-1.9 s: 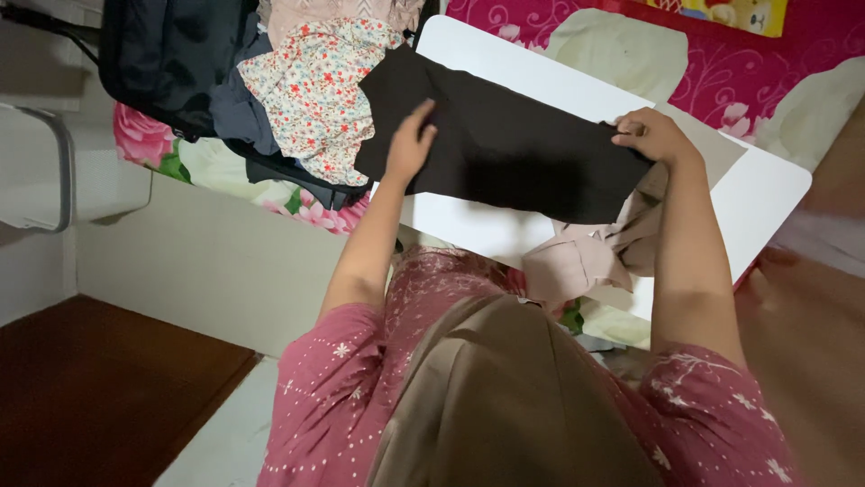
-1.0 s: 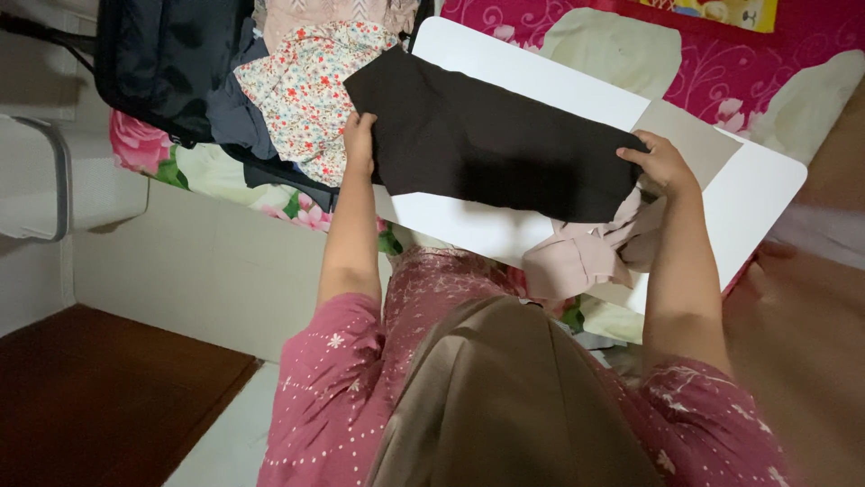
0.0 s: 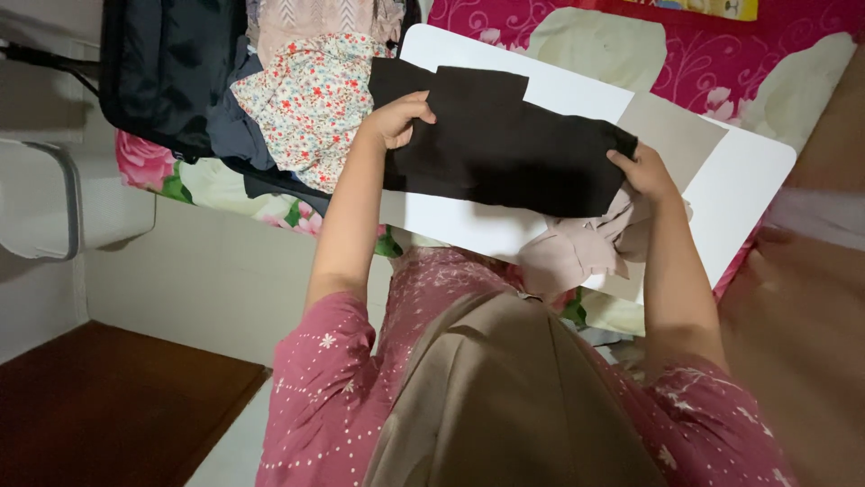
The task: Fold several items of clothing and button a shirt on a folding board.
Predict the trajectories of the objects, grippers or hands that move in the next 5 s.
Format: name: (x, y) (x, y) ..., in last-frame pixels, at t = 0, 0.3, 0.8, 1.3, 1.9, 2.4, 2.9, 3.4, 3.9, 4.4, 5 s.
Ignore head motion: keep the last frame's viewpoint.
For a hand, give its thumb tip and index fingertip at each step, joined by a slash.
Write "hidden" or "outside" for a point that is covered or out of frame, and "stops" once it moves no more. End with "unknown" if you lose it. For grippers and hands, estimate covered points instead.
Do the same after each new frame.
black buttoned shirt: (503, 146) (503, 143) (501, 140) (501, 141) (500, 140) (518, 147) (523, 146) (526, 144) (568, 157) (549, 159) (555, 167)
left hand: (432, 116)/(448, 103) (431, 116)/(439, 105) (479, 144)/(485, 133) (431, 168)/(433, 145) (407, 115)/(398, 120) (384, 160)/(379, 167) (417, 158)/(418, 128) (467, 117)/(490, 95) (557, 154)/(564, 129) (496, 143)/(484, 133) (512, 162)/(507, 161)
right hand: (604, 156)/(611, 155) (619, 144)/(619, 137) (563, 135)/(562, 111) (619, 143)/(637, 117) (595, 179)/(624, 149) (444, 189)/(448, 133) (448, 148)/(450, 136) (497, 164)/(494, 135) (611, 160)/(593, 147) (584, 181)/(594, 165) (594, 180)/(613, 167)

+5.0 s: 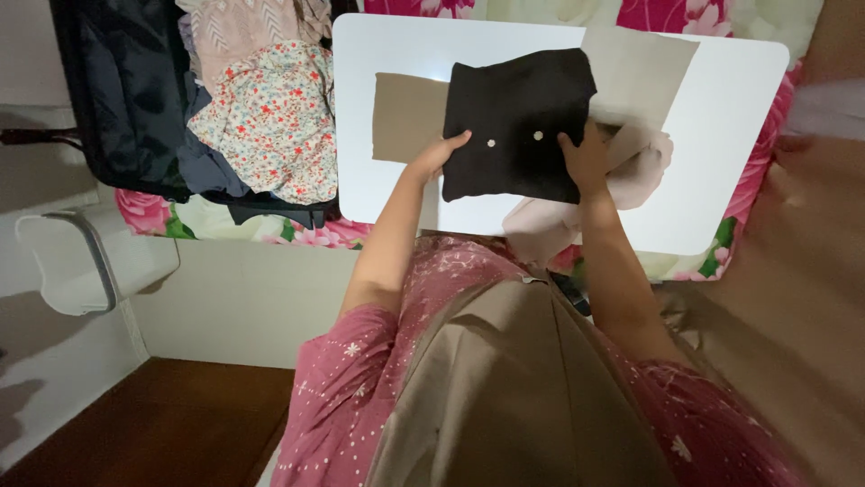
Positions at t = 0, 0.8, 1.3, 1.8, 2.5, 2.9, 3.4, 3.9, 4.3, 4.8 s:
black buttoned shirt: (518, 127) (458, 61) (428, 88) (426, 87) (433, 91) (424, 98) (412, 104) (414, 96) (481, 122) (481, 122)
floral skirt: (270, 122) (270, 122) (270, 122) (270, 122) (270, 122) (270, 122) (270, 122) (270, 122) (330, 122) (357, 114)
folded brown cloth: (408, 116) (408, 116) (408, 116) (408, 116) (519, 140) (504, 158) (543, 174) stops
crumpled dusty pink garment: (624, 176) (600, 162) (603, 158) (616, 173) (597, 196) stops
left hand: (472, 132)/(470, 133) (418, 58)/(426, 49) (399, 130)/(418, 125) (400, 131)/(423, 124) (415, 140)/(437, 132) (372, 138)/(372, 138) (378, 142)/(377, 145) (382, 144)/(374, 141) (315, 158)/(282, 159) (396, 146)/(380, 130)
right hand: (560, 132)/(577, 115) (509, 129)/(512, 123) (550, 129)/(542, 101) (594, 136)/(607, 129) (534, 144)/(534, 128) (544, 151)/(536, 117) (479, 115)/(482, 75) (462, 130)/(462, 79) (478, 152)/(484, 112) (405, 160)/(412, 126)

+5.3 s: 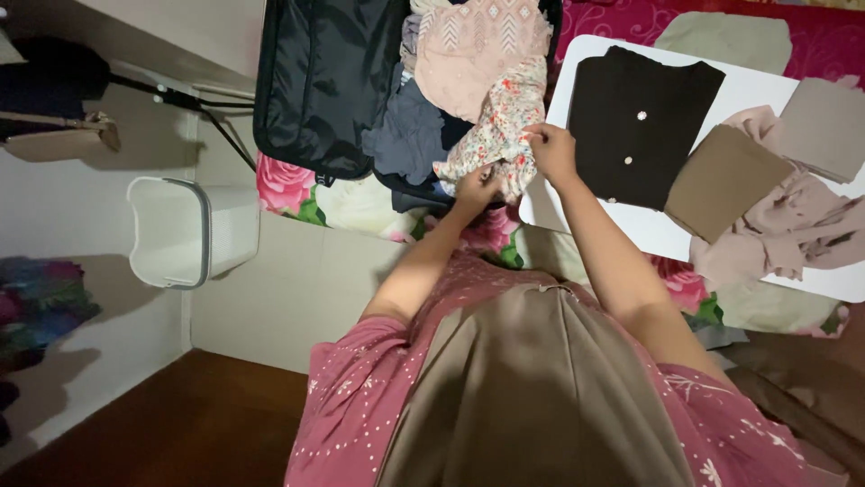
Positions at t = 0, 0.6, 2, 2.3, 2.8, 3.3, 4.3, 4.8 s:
floral skirt: (503, 133) (513, 141) (482, 80) (497, 99) (494, 110) (503, 108) (508, 119) (515, 87)
left hand: (502, 176)/(498, 159) (461, 93)/(474, 88) (421, 5)/(417, 18) (470, 103)/(475, 99) (484, 121)/(489, 117) (486, 89)/(475, 54) (457, 71)/(451, 54) (424, 14)/(416, 6)
right hand: (529, 134)/(526, 128) (557, 136)/(552, 133) (548, 111)/(548, 105) (562, 54)/(559, 43) (535, 89)/(544, 70) (550, 65)/(558, 50) (594, 84)/(610, 56) (625, 23)/outside

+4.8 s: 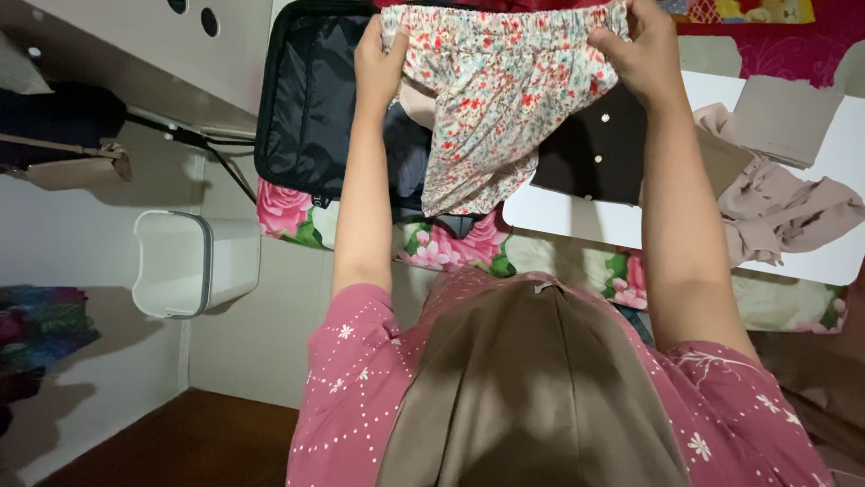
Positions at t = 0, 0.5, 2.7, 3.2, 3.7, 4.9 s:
floral skirt: (493, 92) (481, 82) (536, 57) (585, 50) (638, 43) (635, 48)
left hand: (409, 33)/(402, 26) outside (532, 19)/outside unknown
right hand: (594, 37)/(602, 8) outside unknown

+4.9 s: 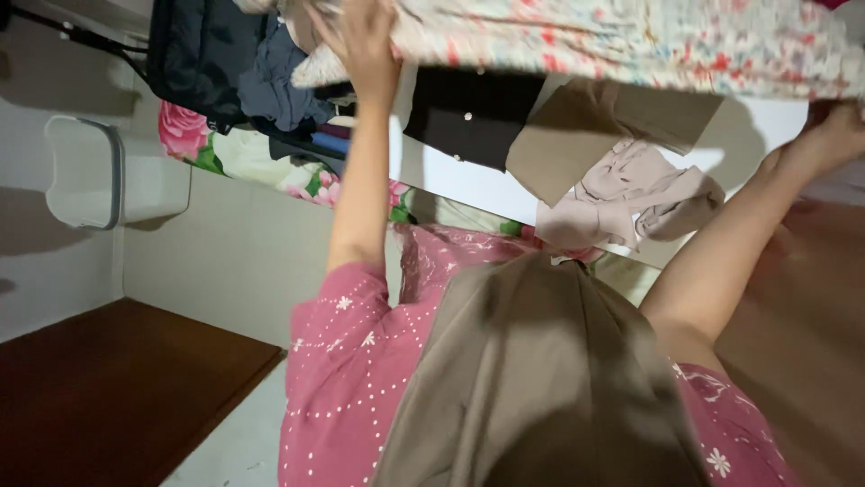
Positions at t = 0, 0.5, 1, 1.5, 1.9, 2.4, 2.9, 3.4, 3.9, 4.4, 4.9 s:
floral skirt: (595, 38) (558, 109) (554, 100) (530, 123) (523, 139) (528, 135) (533, 137) (521, 138) (530, 140) (536, 138) (528, 78)
left hand: (386, 52)/(394, 40) (389, 153)/(375, 149) (326, 89)/(325, 88) (362, 103)/(333, 102) (439, 91)/(439, 79) (462, 80)/(457, 74) (398, 23)/(393, 21) (362, 158)/(374, 164) (358, 152)/(366, 153) (353, 132)/(363, 124) (219, 28)/(225, 1)
right hand: (838, 99)/(852, 100) (797, 165)/(835, 153) (783, 189)/(821, 180) (752, 185)/(763, 172) (547, 83)/(584, 48) (482, 202)/(464, 185) (486, 196)/(470, 157) (536, 210)/(518, 192) (711, 182)/(737, 176) (739, 196)/(733, 190) outside

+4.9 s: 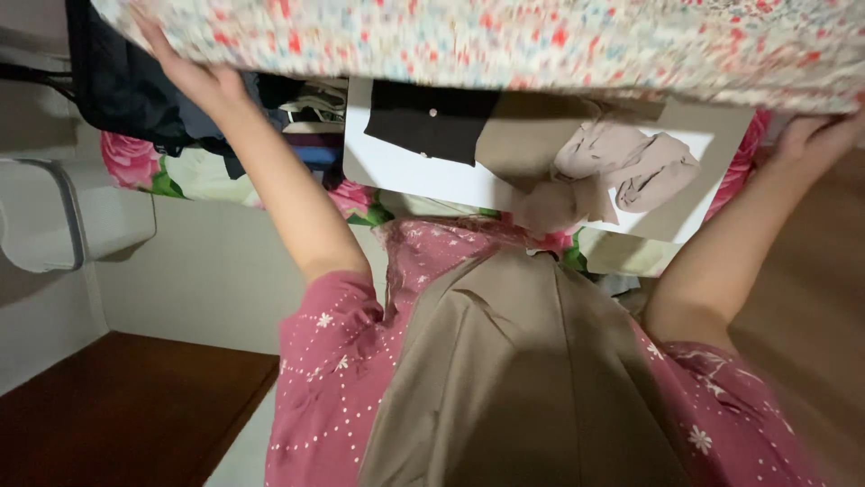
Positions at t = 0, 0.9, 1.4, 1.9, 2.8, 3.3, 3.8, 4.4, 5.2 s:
floral skirt: (487, 38) (542, 23) (482, 93) (489, 68) (498, 79) (493, 88) (497, 87) (488, 97) (500, 112)
right hand: outside/(863, 56) (864, 68)/outside (727, 152)/(740, 142) (784, 132)/(803, 113) (779, 154)/(804, 136) (756, 160)/(773, 145) (746, 174)/(770, 161) (714, 191)/(741, 175) (738, 179)/(735, 171)

